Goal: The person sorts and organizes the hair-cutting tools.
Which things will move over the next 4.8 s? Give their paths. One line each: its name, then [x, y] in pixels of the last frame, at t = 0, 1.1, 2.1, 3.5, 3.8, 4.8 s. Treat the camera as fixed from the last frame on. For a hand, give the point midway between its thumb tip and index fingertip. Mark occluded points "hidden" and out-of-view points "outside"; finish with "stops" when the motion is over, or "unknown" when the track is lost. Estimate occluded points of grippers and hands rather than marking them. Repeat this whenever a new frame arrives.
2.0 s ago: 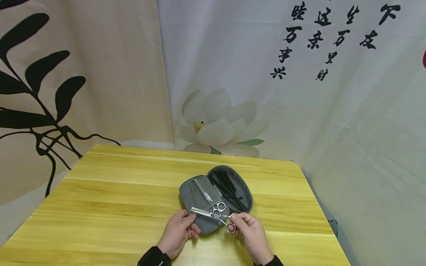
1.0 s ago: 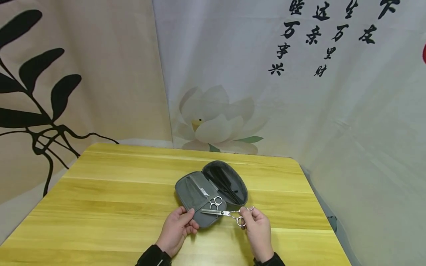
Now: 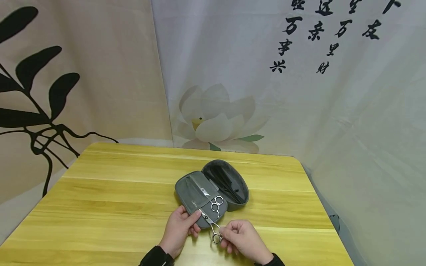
left hand: [196, 210] [198, 211] [201, 213] [195, 216] [194, 216] [197, 220]

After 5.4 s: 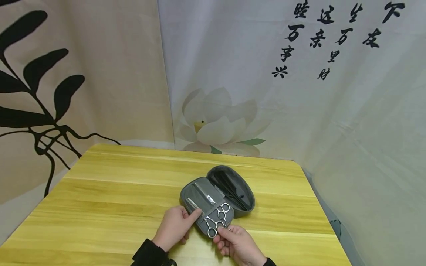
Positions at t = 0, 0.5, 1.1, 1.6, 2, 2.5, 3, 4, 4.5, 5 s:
silver thinning scissors: [204, 217] [203, 217] [202, 210] [203, 208] [203, 208] [202, 208] [202, 208] [202, 209] [202, 209] [195, 202]
left hand: [194, 217] [208, 223] [205, 221] [203, 221] [202, 220] [202, 219] [206, 222] [206, 220] [205, 218] [191, 208]

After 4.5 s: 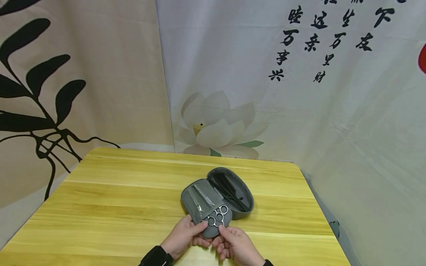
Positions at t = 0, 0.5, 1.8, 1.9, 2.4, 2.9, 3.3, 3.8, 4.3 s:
grey zippered tool case: [217, 200] [213, 199] [205, 195] [205, 195] [204, 194] [203, 194] [207, 198] [210, 201] [211, 204]
silver thinning scissors: [201, 211] [194, 205] [181, 187] [181, 187] [181, 185] [184, 184] hidden hidden hidden
left hand: [205, 220] [190, 210] [178, 201] [177, 200] [175, 199] [177, 197] [186, 201] [201, 215] [209, 230]
right hand: [213, 233] [213, 228] [225, 222] [226, 221] [230, 216] [227, 217] [223, 219] stops

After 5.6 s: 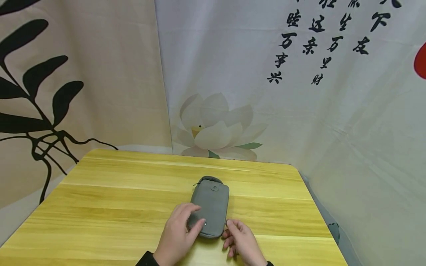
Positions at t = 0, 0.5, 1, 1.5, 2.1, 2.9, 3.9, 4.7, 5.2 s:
grey zippered tool case: [209, 208] [209, 207] [208, 212] [206, 221] [205, 224] [205, 225] stops
left hand: [200, 215] [190, 209] [187, 209] [191, 213] [191, 216] stops
right hand: [223, 222] [223, 219] [221, 220] [217, 228] [219, 220] [192, 192] [185, 196] [186, 196] [186, 192]

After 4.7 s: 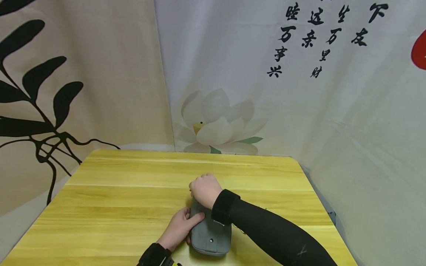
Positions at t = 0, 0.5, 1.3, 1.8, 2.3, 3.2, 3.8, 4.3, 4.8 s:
left hand: [199, 213] [198, 212] [197, 211] [196, 211] [197, 211] [203, 191] [202, 192] stops
right hand: [191, 192] [191, 188] [193, 185] [196, 183] [196, 183] [199, 184] [204, 183] [207, 183] [221, 184]

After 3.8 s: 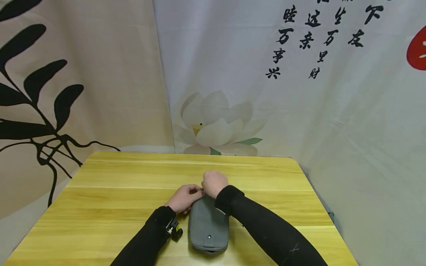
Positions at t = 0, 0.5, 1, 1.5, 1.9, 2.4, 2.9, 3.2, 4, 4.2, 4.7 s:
right hand: [204, 184] [207, 184] [221, 185] [221, 185] [219, 188] [219, 189] [220, 188] [222, 190] [224, 193] stops

